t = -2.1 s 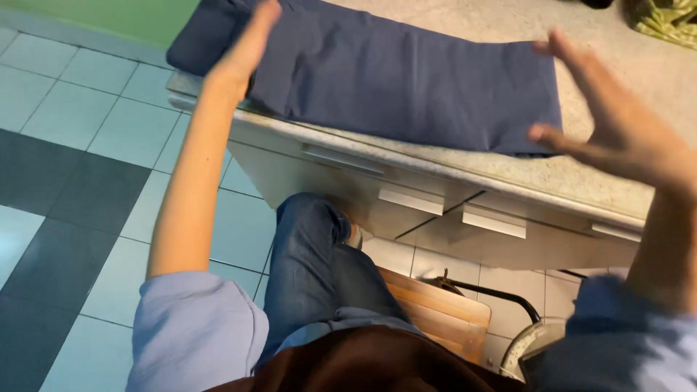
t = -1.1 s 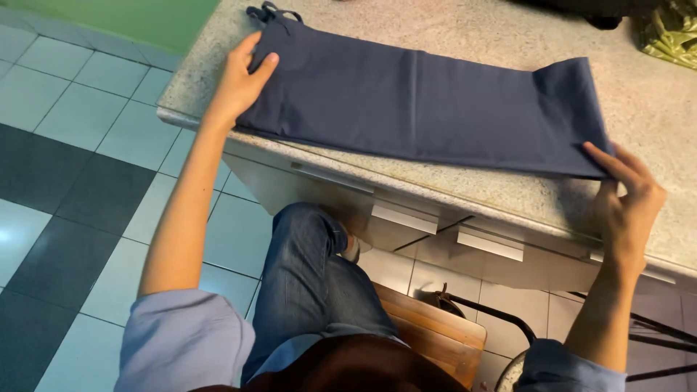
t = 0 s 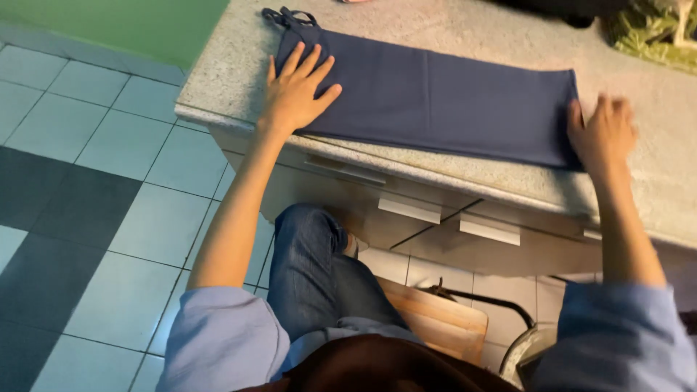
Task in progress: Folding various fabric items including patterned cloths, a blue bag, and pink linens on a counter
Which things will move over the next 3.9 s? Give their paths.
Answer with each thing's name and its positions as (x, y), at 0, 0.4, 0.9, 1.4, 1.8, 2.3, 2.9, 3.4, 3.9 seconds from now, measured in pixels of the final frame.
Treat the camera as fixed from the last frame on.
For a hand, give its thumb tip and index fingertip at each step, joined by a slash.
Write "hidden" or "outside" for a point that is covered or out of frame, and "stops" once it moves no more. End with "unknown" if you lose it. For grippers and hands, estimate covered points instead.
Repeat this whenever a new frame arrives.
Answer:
navy blue drawstring bag: (430, 100) (481, 109) (414, 98) (422, 104) (435, 108) (558, 30) outside hidden hidden
pink linen cloth: outside outside outside outside outside outside outside outside (390, 17)
left hand: (339, 87)/(332, 56) (358, 90)/(364, 73) (325, 76)/(335, 49) (376, 156)/(384, 116) (324, 194)/(337, 159) (318, 212)/(312, 197) (325, 207)/(318, 193) (323, 205)/(320, 192) (310, 207)/(310, 195)
right hand: (574, 102)/(601, 97) (645, 80)/(665, 82) (368, 101)/(358, 82) (453, 117)/(440, 88) (404, 164)/(380, 144) unknown

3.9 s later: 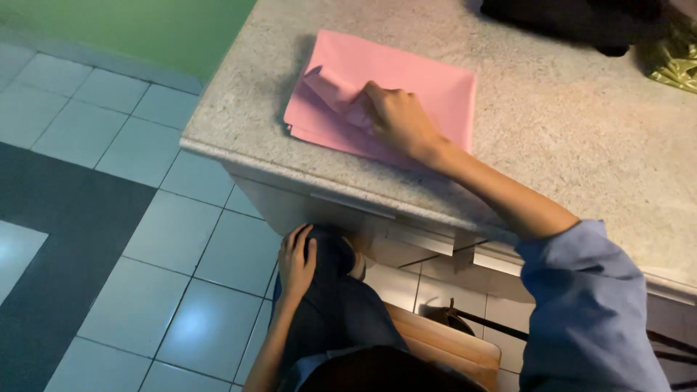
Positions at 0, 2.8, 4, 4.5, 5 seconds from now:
pink linen cloth: (383, 100) (492, 147) (480, 219) (487, 196) (486, 163)
left hand: (312, 240)/(312, 226) (323, 70)/(330, 51) (221, 273)/(247, 244) (333, 140)/(326, 100) (355, 82)/(353, 48)
right hand: (373, 106)/(372, 98) (693, 172)/(680, 157) unknown

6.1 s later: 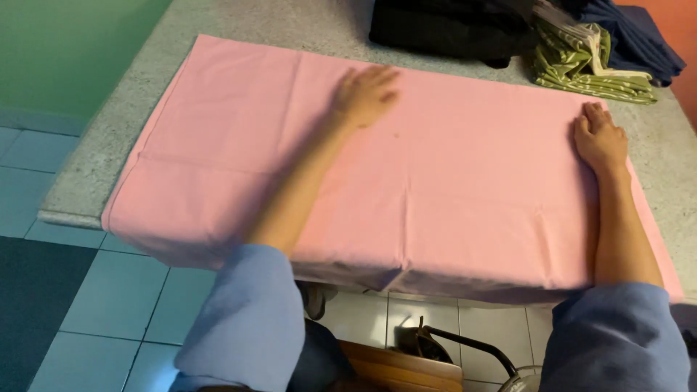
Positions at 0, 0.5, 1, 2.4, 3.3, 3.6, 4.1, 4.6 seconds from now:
pink linen cloth: (397, 169) (400, 178) (393, 185) (399, 181) (409, 201) (426, 148) (408, 136) (404, 132)
left hand: (396, 93)/(397, 72) (342, 96)/(324, 46) (267, 175)/(270, 140) (129, 239)/(58, 208) outside/(2, 222) (131, 43)/(144, 52) (231, 66)/(228, 50) (230, 72)/(239, 63)
right hand: (581, 117)/(582, 105) (588, 108)/(587, 68) (516, 219)/(507, 184) (603, 318)/(664, 295) unknown

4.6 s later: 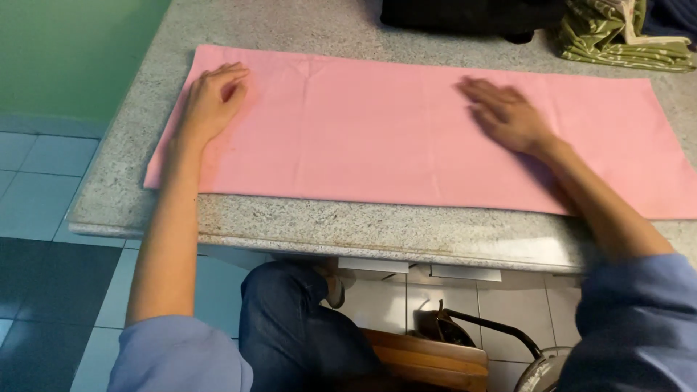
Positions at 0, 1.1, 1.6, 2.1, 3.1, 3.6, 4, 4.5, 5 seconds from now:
pink linen cloth: (425, 133) (418, 131) (429, 120) (352, 127) (330, 129) (335, 120) (333, 124) (337, 125) (352, 146)
left hand: (242, 83)/(250, 72) (191, 86)/(176, 65) (189, 115)/(195, 105) (184, 132)/(196, 121) (205, 137)/(190, 106) (196, 130)/(190, 109) (192, 124)/(182, 103) (207, 142)/(231, 132) (320, 208)/(316, 168)
right hand: (471, 108)/(458, 82) (626, 98)/(647, 80) (663, 165)/(675, 185) (327, 41)/(322, 35) (232, 90)/(221, 88) (238, 62)/(226, 48) (233, 49)/(207, 23) (380, 96)/(377, 73) (434, 208)/(423, 172)

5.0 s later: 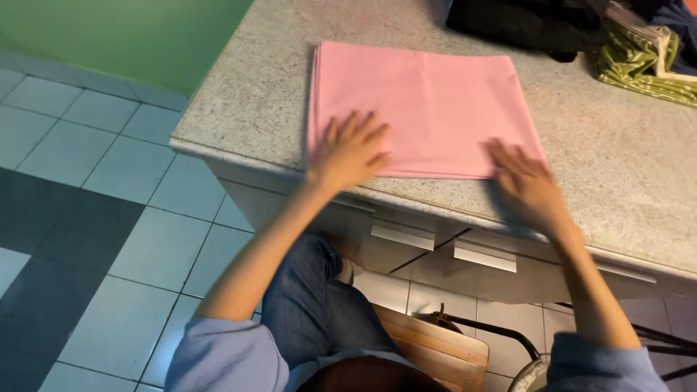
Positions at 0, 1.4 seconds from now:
pink linen cloth: (423, 112) (396, 114)
left hand: (393, 156)/(390, 125) (416, 205)/(408, 155)
right hand: (494, 171)/(486, 141) (391, 158)/(374, 120)

